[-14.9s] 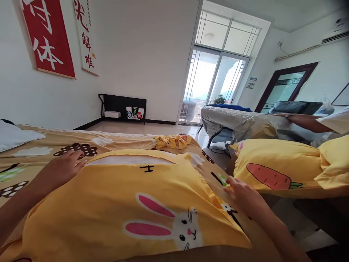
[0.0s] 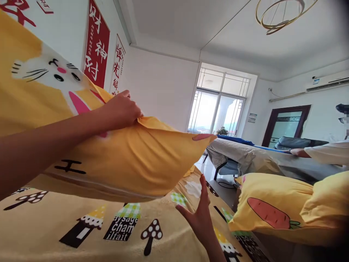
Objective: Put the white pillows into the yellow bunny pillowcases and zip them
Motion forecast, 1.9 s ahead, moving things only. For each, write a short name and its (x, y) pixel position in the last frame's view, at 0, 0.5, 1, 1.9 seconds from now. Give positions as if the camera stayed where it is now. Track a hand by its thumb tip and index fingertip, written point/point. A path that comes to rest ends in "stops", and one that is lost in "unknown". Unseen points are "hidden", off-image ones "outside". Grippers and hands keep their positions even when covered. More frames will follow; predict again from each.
pillow in yellow bunny pillowcase: (93, 138) (106, 179) (110, 226) (109, 225)
left hand: (135, 116)/(132, 119) (123, 128)/(121, 128) (137, 179)/(138, 177) (135, 179)/(135, 179)
right hand: (177, 202)/(201, 178) (179, 164)/(178, 163) (177, 207)/(181, 209) (174, 191)/(174, 193)

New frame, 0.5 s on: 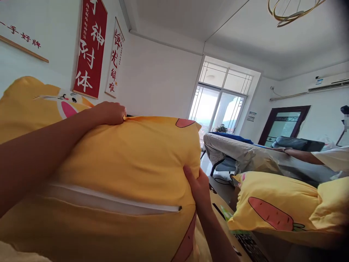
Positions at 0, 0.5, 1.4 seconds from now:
pillow in yellow bunny pillowcase: (101, 178) (107, 224) (105, 223)
left hand: (120, 121)/(119, 121) (136, 175)/(136, 173) (133, 175)/(133, 175)
right hand: (183, 163)/(181, 161) (176, 204)/(179, 206) (173, 189)/(173, 190)

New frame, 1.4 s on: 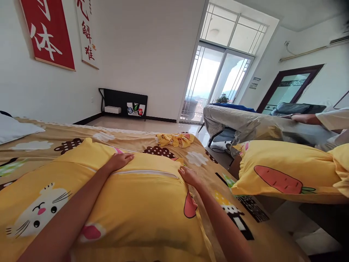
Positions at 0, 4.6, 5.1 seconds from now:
pillow in yellow bunny pillowcase: (112, 204) (130, 186) (110, 191)
left hand: (134, 156)/(134, 155) (144, 185)/(149, 178) (135, 170)/(129, 170)
right hand: (178, 165)/(178, 166) (171, 160)/(167, 158) (189, 181)/(184, 181)

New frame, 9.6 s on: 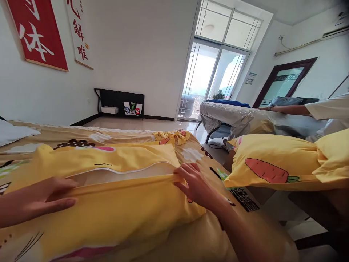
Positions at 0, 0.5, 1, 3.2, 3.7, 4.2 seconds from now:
pillow in yellow bunny pillowcase: (109, 200) (124, 192) (128, 196) (135, 185) (129, 208) (132, 207)
right hand: (176, 180)/(176, 176) (179, 165)/(179, 176) unknown

